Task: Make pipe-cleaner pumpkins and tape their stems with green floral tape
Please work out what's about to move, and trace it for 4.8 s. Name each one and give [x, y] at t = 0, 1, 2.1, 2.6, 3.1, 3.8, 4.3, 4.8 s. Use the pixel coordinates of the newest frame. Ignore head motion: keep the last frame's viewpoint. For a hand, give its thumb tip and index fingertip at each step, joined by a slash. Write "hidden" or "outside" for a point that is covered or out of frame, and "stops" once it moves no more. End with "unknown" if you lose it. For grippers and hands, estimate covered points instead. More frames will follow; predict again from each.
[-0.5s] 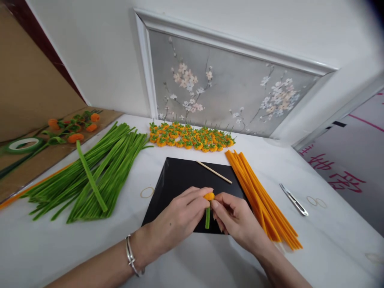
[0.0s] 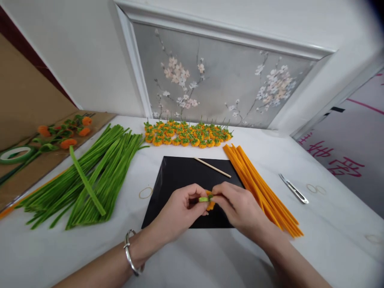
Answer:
orange pipe-cleaner pumpkin with green stem: [209, 201] [210, 205] [206, 193] [206, 195] [206, 206] [205, 195] [204, 206] [206, 194]
left hand: [209, 204]/[209, 204] [214, 207]/[210, 210] [205, 193]/[202, 194] [205, 199]/[206, 202] [210, 200]/[207, 204] [201, 200]/[210, 203] [207, 199]/[205, 204] [205, 186]/[204, 198]
right hand: [217, 194]/[214, 199] [217, 199]/[212, 205] [212, 200]/[210, 199] [208, 198]/[208, 194] [214, 199]/[208, 205] [208, 198]/[209, 210] [213, 202]/[210, 207] [211, 197]/[215, 198]

